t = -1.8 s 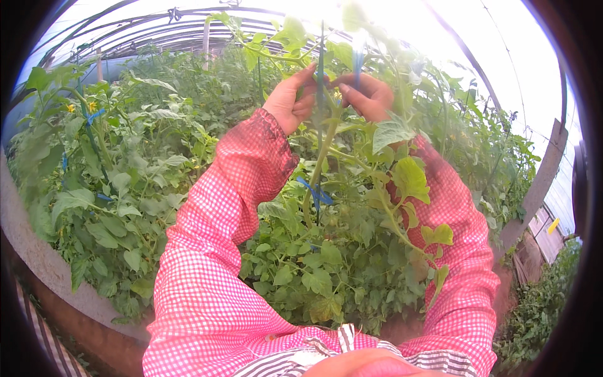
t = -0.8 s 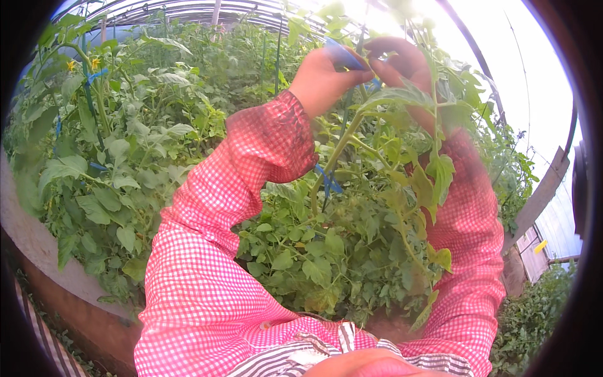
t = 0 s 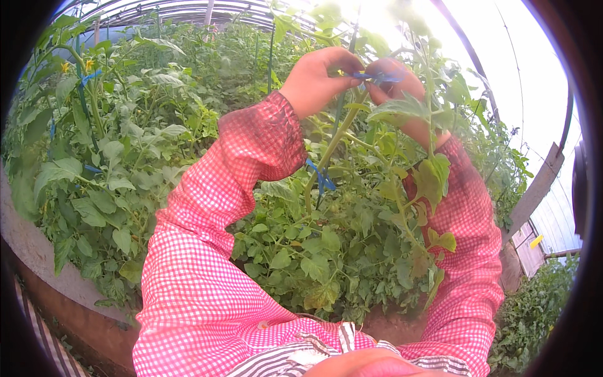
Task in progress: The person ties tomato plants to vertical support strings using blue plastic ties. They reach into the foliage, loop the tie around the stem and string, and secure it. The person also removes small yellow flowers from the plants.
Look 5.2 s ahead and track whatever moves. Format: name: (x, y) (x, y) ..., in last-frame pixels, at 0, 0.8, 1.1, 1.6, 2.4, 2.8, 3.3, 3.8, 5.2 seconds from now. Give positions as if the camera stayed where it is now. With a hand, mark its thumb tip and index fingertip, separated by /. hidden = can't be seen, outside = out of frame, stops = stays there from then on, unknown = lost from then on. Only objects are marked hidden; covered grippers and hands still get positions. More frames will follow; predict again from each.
blue plastic tie: (367, 76) (345, 62) (358, 65) (377, 64) (364, 52) (378, 57) (367, 63) (367, 95) (359, 81)
left hand: (359, 80)/(358, 70) (343, 71)/(343, 63) (340, 71)/(343, 61) (368, 72)/(361, 62) (361, 52)/(345, 46) (374, 73)/(364, 63) (373, 76)/(368, 67) (363, 95)/(368, 91) (340, 80)/(332, 78)
right hand: (368, 82)/(369, 72) (369, 77)/(368, 70) (364, 76)/(370, 74) (381, 63)/(376, 57) (387, 66)/(383, 58) (379, 65)/(380, 56) (386, 68)/(381, 58) (383, 102)/(381, 97) (410, 98)/(406, 86)

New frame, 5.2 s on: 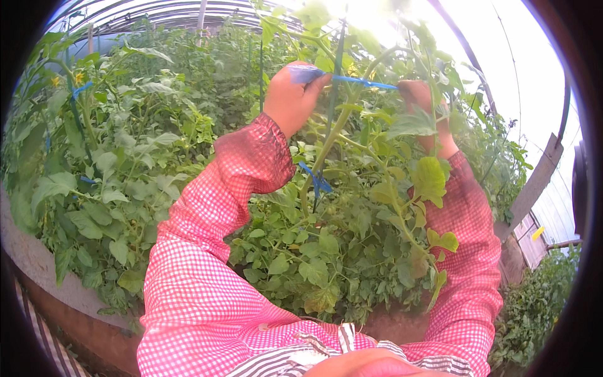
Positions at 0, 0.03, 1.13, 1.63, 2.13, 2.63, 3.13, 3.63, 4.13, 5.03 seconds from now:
blue plastic tie: (351, 80) (351, 80) (369, 89) (366, 94) (360, 93) (359, 81) (356, 93) stops
left hand: (330, 81)/(323, 79) (328, 81)/(321, 79) (361, 95)/(359, 86) (358, 92)/(353, 76) (351, 83)/(357, 72) (346, 88)/(350, 79) (278, 212)/(275, 206) (249, 276)/(247, 269) (281, 293)/(281, 285) (408, 289)/(412, 294)
right hand: (404, 96)/(399, 83) (405, 97)/(400, 84) (378, 100)/(379, 94) (373, 87)/(372, 72) (368, 78)/(364, 66) (375, 79)/(377, 73) (374, 83)/(370, 52) (354, 81)/(361, 55) (396, 71)/(401, 60) (420, 301)/(419, 294)

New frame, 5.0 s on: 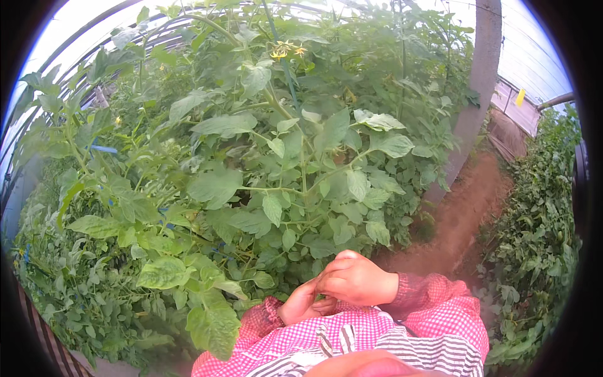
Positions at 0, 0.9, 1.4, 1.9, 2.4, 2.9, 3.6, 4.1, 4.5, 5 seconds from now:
leafy tomato shoot: hidden hidden hidden hidden (244, 86) (274, 102) (262, 93) (328, 248) (326, 320) (333, 312)
left hand: (323, 275)/(336, 276) (311, 235)/(317, 224) (239, 88)/(237, 85) (244, 81)/(241, 82) (198, 70)/(204, 78) (264, 72)/(248, 70) (241, 75)/(242, 74) (286, 204)/(289, 196) (307, 282)/(318, 286) (325, 267)/(332, 276)
right hand: (330, 295)/(321, 289) (304, 52)/(302, 36) (267, 98)/(265, 79) (264, 94)/(264, 85) (268, 96)/(266, 88) (268, 98)/(264, 89) (282, 76)/(274, 67) (279, 52)/(277, 46) (303, 48)/(301, 44) (357, 286)/(346, 285)

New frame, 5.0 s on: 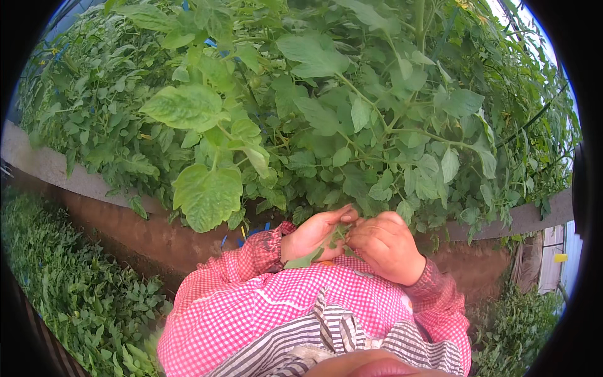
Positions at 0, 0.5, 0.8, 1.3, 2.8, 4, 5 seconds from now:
leafy tomato shoot: (318, 251) (287, 242) (296, 257) (262, 261) (259, 264) hidden hidden
left hand: (345, 206)/(345, 219) (314, 208)/(322, 217) (303, 222)/(304, 232) (280, 221)/(279, 231) (265, 221)/(268, 230) (370, 274)/(369, 274) (372, 274)/(371, 264)
right hand: (361, 248)/(354, 240) (321, 237)/(315, 218) (325, 222)/(324, 213) (291, 75)/(297, 67) (287, 125)/(290, 110) (395, 248)/(394, 245) (388, 264)/(387, 259)

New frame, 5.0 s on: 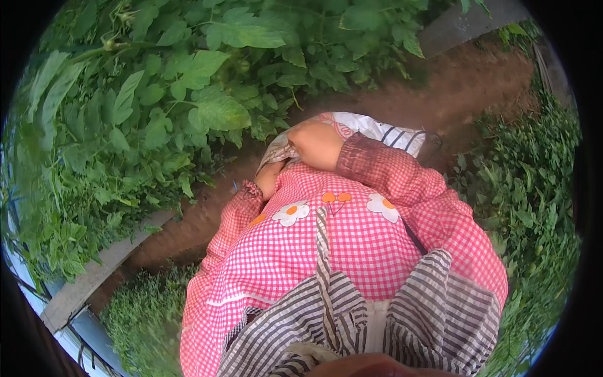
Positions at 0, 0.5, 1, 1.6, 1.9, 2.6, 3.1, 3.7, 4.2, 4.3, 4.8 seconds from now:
blue plastic tie: hidden (253, 198) (237, 157) (208, 193) (217, 157) (178, 34) (135, 32) (125, 43) (108, 44) (109, 41) (103, 43)
left hand: (291, 172)/(294, 156) (250, 206)/(247, 210) (246, 177)/(244, 175) (184, 224)/(170, 214) (198, 181)/(185, 168) (182, 76)/(175, 72) (142, 55)/(138, 66) (86, 72)/(97, 71) (73, 107)/(72, 104) (75, 108)/(74, 105) (58, 92)/(58, 101)
right hand: (300, 151)/(297, 145) (325, 139)/(325, 135) (283, 182)/(259, 158) (247, 167)/(247, 167) (261, 121)/(260, 121) outside (119, 2)/(126, 2) (152, 12)/(154, 14) outside outside (82, 40)/(85, 38)

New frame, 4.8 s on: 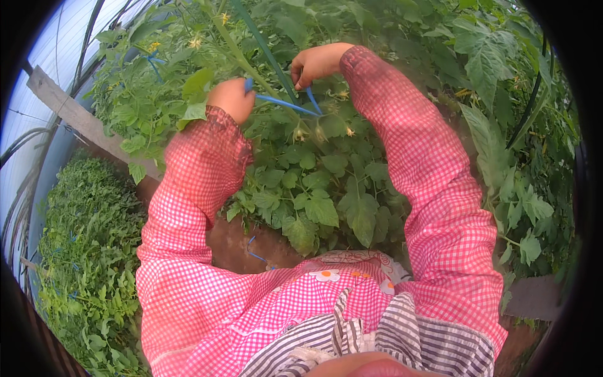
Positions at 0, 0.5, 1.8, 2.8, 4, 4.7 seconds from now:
blue plastic tie: (303, 110) (305, 107) (309, 107) (293, 106) (289, 102) (288, 105)
left hand: (253, 94)/(246, 96) (279, 81)/(276, 89) (293, 80)/(288, 79) (257, 99)/(250, 101) (264, 71)/(268, 74) (273, 78)/(275, 83)
right hand: (298, 88)/(300, 84) (302, 79)/(299, 78) (299, 78)/(302, 81) (306, 94)/(299, 90) (302, 72)/(297, 68) (283, 76)/(277, 76)

